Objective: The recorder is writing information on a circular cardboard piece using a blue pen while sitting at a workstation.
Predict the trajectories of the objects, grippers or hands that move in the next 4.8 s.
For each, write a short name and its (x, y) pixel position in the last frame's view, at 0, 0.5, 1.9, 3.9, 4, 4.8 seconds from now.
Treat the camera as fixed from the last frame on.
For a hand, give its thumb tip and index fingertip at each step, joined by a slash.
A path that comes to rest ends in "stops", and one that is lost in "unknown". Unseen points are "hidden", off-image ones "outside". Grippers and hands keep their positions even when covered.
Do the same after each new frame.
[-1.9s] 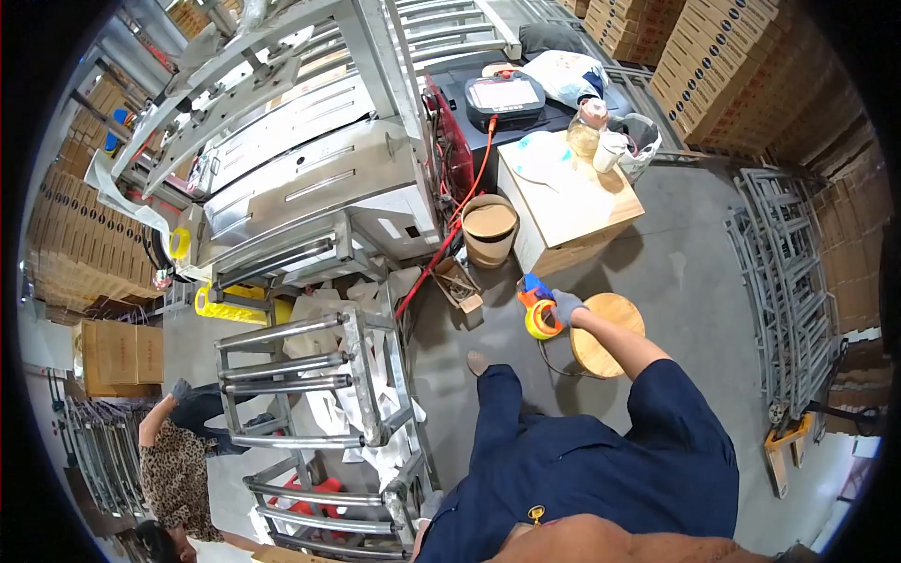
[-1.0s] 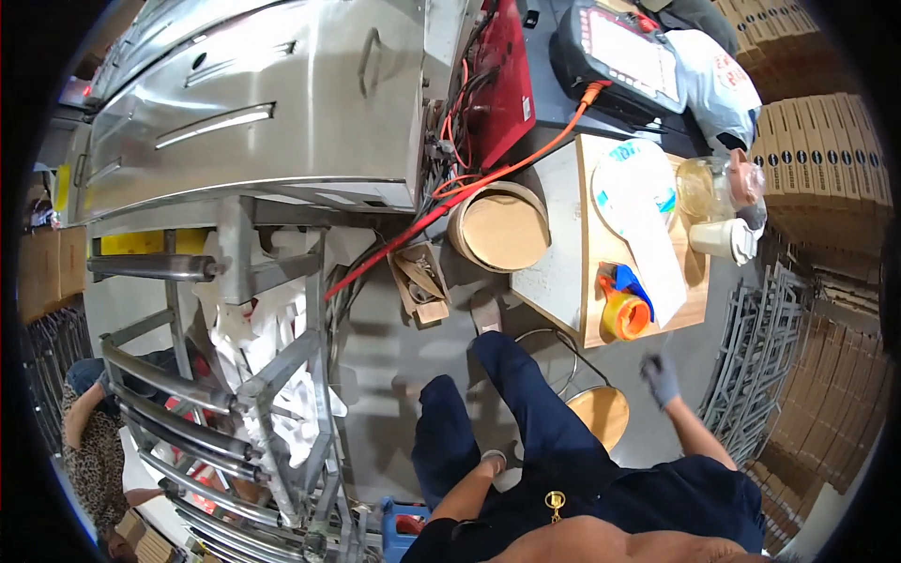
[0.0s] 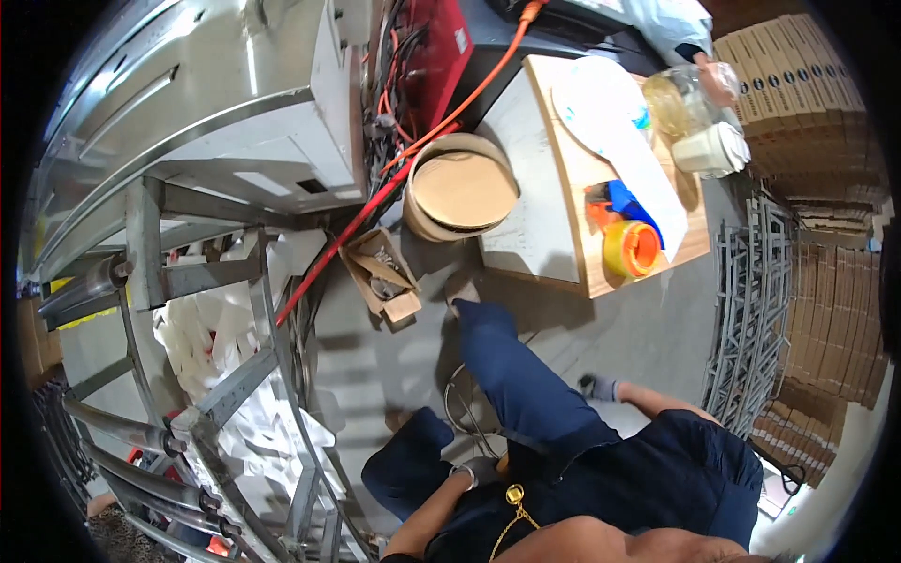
wooden cabinet drawer: hidden (632, 274) (635, 345) stops
blue pen: hidden hidden hidden (566, 353) (504, 291) (486, 201)
circular cardboard piece: (463, 189) (463, 189) (463, 189) (463, 189) (463, 189) (462, 156)
left hand: (503, 478)/(494, 469) (464, 431)/(445, 423) (489, 461)/(473, 449) (453, 518)/(459, 510) (421, 515)/(432, 506) (430, 507)/(424, 489)
right hand: (580, 394)/(576, 383) (611, 301)/(615, 284) (568, 289)/(568, 281) (568, 319)/(556, 354) (493, 244)/(478, 268) (481, 175)/(481, 184)

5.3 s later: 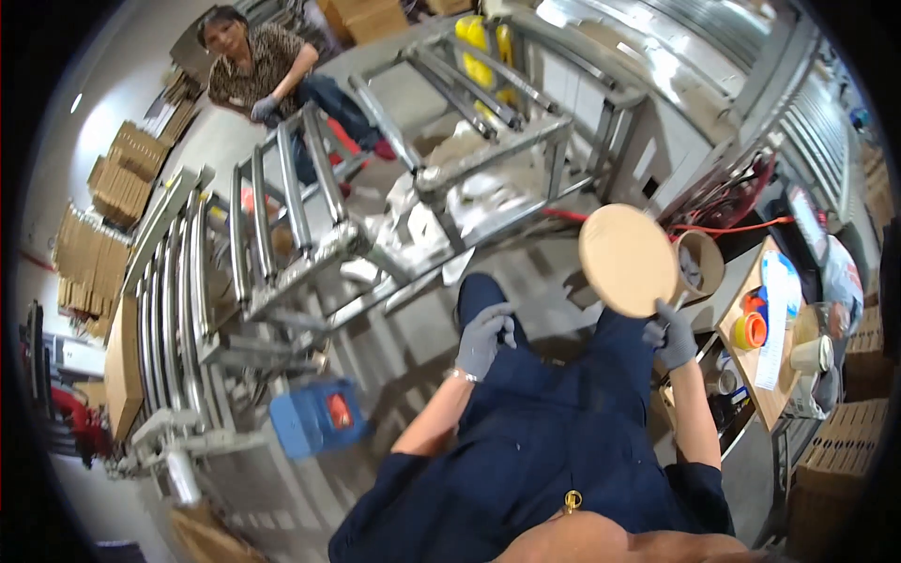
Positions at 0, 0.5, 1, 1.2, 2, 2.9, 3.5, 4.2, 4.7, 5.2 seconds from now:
blue pen: (676, 308) (594, 359) (567, 294) (553, 312) (562, 302) (561, 304) (561, 305) (548, 326) (535, 329) (534, 330)
circular cardboard piece: (628, 260) (521, 309) (533, 333) (539, 336) (545, 333) stops
left hand: (502, 321)/(513, 312) (471, 323)/(482, 310) (497, 330)/(501, 325) (504, 330)/(508, 325) (518, 330)/(518, 321) unknown
right hand: (662, 300)/(661, 308) (572, 348)/(565, 362) (563, 270)/(548, 298) (544, 301)/(538, 305) (553, 294)/(551, 299) (547, 293)/(548, 301) (549, 295)/(548, 301) (538, 321)/(538, 318) (523, 323)/(524, 324) (522, 322)/(522, 325)

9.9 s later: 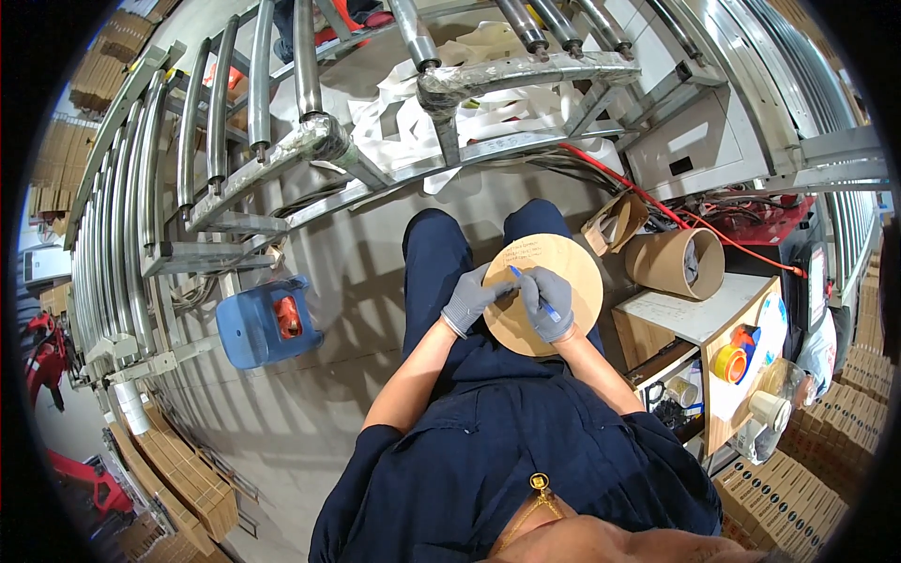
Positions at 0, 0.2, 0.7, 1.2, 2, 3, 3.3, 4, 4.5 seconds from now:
right hand: (524, 278)/(525, 285) (526, 277)/(527, 284) (528, 277)/(527, 284) (529, 278)/(529, 284) (533, 275)/(532, 281) (544, 275)/(539, 281) stops

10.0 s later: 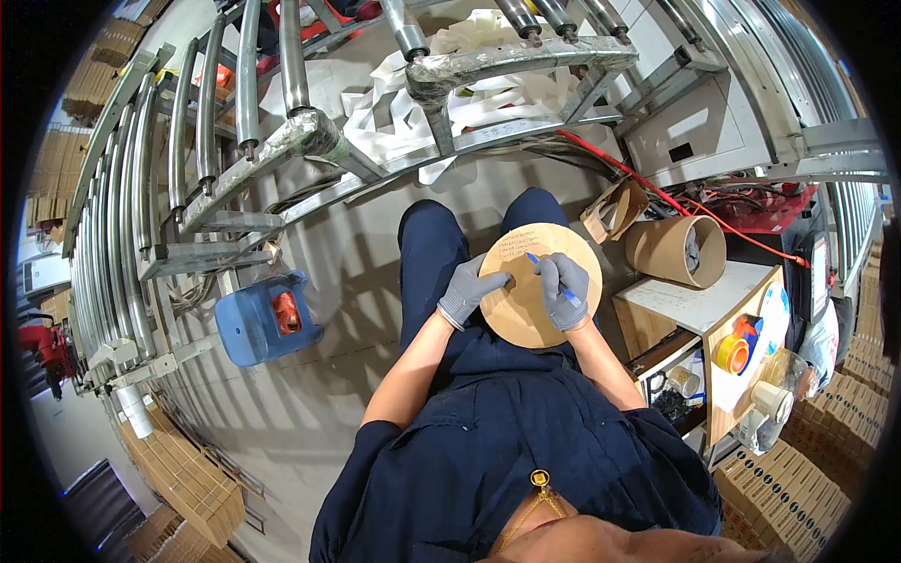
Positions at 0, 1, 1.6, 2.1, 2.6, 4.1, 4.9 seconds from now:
blue pen: (555, 279) (558, 277) (559, 276) (563, 275) (561, 276) (560, 257) (567, 234)
circular cardboard piece: hidden (539, 284) (540, 285) hidden hidden (538, 277) (538, 261)
right hand: (546, 261)/(541, 271) (549, 261)/(545, 269) (553, 262)/(547, 271) (559, 260)/(552, 269) (556, 259)/(549, 266) (555, 245)/(546, 246) (568, 226)/(557, 227)

